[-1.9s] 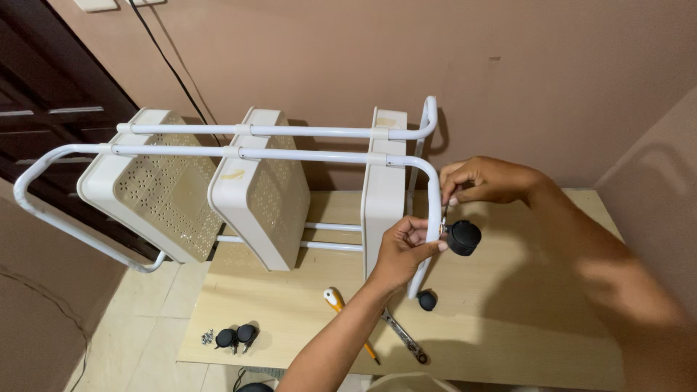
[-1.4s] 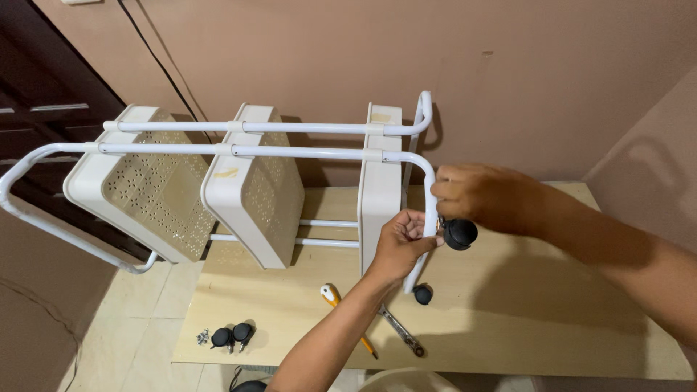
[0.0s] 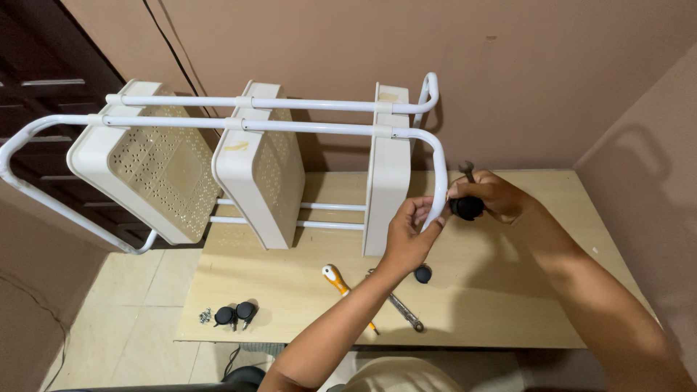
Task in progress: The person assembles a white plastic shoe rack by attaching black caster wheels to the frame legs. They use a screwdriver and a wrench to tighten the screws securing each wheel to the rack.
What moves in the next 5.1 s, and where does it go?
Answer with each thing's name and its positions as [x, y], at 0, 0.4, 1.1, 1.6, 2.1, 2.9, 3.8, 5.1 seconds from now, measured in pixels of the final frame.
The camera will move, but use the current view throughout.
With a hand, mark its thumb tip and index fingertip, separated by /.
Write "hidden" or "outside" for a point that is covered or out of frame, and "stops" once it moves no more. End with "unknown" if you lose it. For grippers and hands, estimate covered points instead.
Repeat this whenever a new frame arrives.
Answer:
small flat metal spanner: [468, 174] [463, 184] [462, 225] [504, 231] [456, 276] [379, 314] [383, 318] [467, 247]
left hand: [442, 221]/[435, 201] [442, 224]/[436, 207] [446, 230]/[436, 206] [447, 239]/[433, 207] [462, 282]/[461, 269] [374, 296]/[366, 285] [367, 297]/[361, 292] [458, 230]/[456, 203]
right hand: [452, 189]/[452, 204] [453, 200]/[451, 201] [450, 207]/[456, 195] [471, 226]/[488, 196] [452, 282]/[446, 286] [458, 196]/[452, 194] [449, 216]/[462, 195] [475, 245]/[455, 242]

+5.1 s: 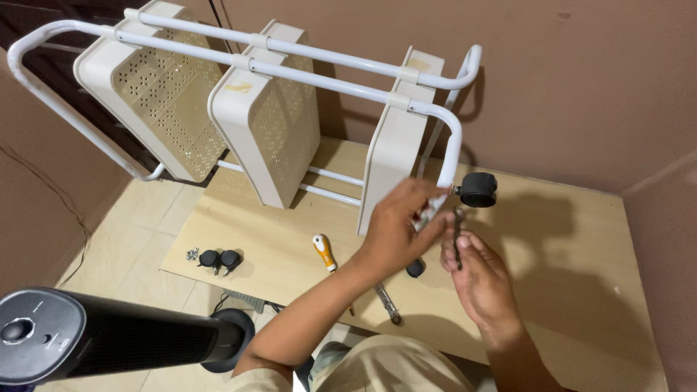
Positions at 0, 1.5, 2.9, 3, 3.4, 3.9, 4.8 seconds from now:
small flat metal spanner: [457, 240] [450, 209] [458, 177] [456, 176] [452, 177] [453, 181] [455, 190]
left hand: [445, 216]/[449, 187] [446, 197]/[442, 156] [450, 200]/[442, 161] [448, 198]/[440, 160] [449, 198]/[439, 160] [445, 196]/[438, 159] [442, 193]/[444, 172]
right hand: [466, 239]/[447, 231] [448, 201]/[451, 187] [481, 182]/[472, 185] [478, 191]/[468, 184] [464, 179]/[480, 167] [478, 192]/[488, 188] [467, 198]/[469, 190]

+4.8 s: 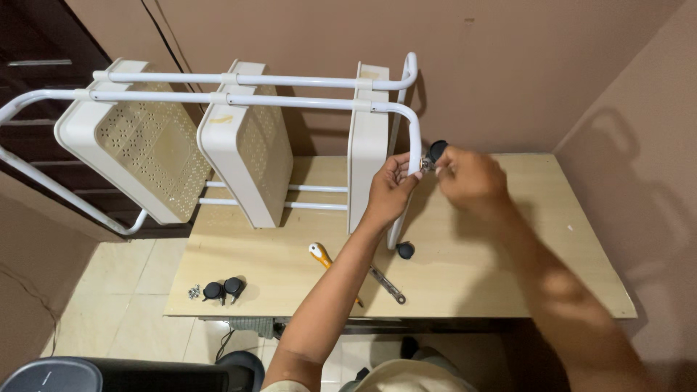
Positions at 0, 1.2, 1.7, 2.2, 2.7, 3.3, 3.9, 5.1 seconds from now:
small flat metal spanner: [431, 167] hidden [434, 178] [430, 182] [427, 186] [428, 172] [429, 157] [426, 161]
right hand: [442, 170]/[442, 165] [435, 176]/[437, 165] [437, 187]/[437, 178] [434, 187]/[430, 191] [427, 182]/[427, 190] [427, 181]/[425, 177] [437, 159]/[432, 157] [433, 163]/[426, 161]

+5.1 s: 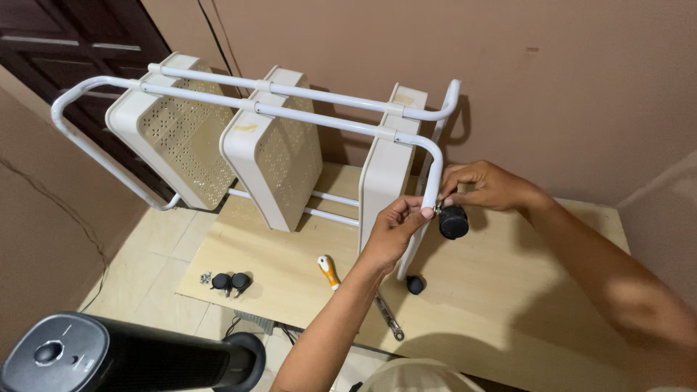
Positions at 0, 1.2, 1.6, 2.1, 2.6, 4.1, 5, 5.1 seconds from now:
small flat metal spanner: [441, 199] [462, 182] [447, 234] [434, 230] [436, 229] [453, 185] [441, 194] [440, 194]
left hand: [430, 211]/[433, 204] [429, 209]/[431, 204] [428, 212]/[432, 205] [429, 211]/[431, 206] [429, 212]/[431, 207] [430, 214]/[432, 205] [457, 220]/[460, 223] [455, 225]/[459, 219]
right hand: [449, 204]/[442, 200] [470, 193]/[470, 181] [452, 246]/[445, 248] [434, 240]/[429, 243] [438, 235]/[431, 241] [458, 193]/[461, 185] [448, 195]/[442, 189] [454, 193]/[452, 190]

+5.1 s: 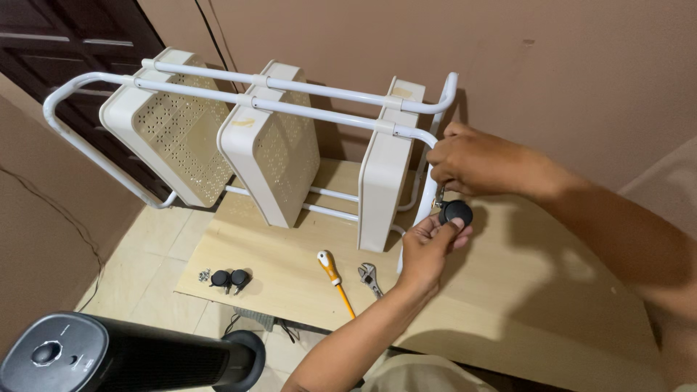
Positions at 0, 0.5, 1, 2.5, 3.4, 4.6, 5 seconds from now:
black caster wheel: [456, 215] [458, 215] [460, 216] [452, 204] [457, 204] [481, 195] [480, 196]
small flat metal spanner: [442, 191] [464, 181] [483, 173] [435, 215] [440, 214] [444, 216] [446, 207]
left hand: [458, 221]/[461, 215] [447, 223]/[453, 218] [466, 251]/[454, 223] [453, 184]/[443, 190] [469, 202]/[459, 194] [480, 196]/[482, 187] [475, 205]/[481, 187]
right hand: [456, 190]/[454, 186] [456, 217]/[457, 211] [478, 185]/[473, 178] [433, 226]/[431, 219] [444, 214]/[454, 174] [447, 221]/[445, 219] [452, 217]/[457, 186]

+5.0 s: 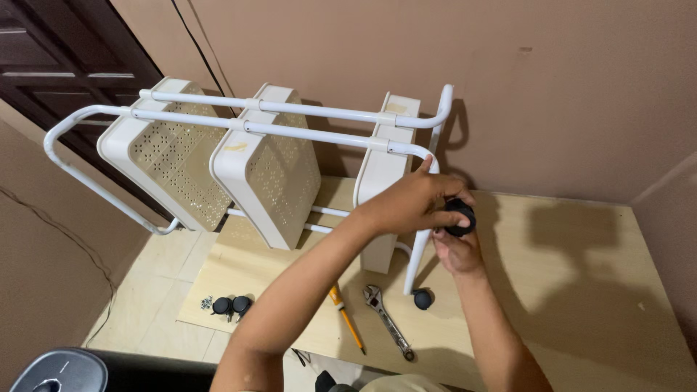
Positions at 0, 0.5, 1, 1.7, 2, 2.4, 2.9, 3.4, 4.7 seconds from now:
black caster wheel: [458, 218] [454, 233] [447, 238] [445, 235] stops
small flat metal spanner: [437, 225] [438, 213] [435, 210] [425, 223] [450, 197] [435, 217] stops
left hand: [460, 224]/[466, 205] [454, 256]/[454, 234] [447, 256]/[437, 242] [444, 258]/[435, 244] [439, 250]/[421, 237] [441, 248]/[410, 223] [441, 248]/[410, 222] [440, 250]/[411, 224] [445, 243]/[416, 242]
right hand: [442, 235]/[448, 202] [446, 212]/[446, 209] [443, 215]/[446, 209] [447, 229]/[452, 229] [460, 204]/[461, 199] [445, 224]/[438, 218] [440, 226]/[431, 218] [439, 212]/[437, 209] [443, 228]/[436, 218]

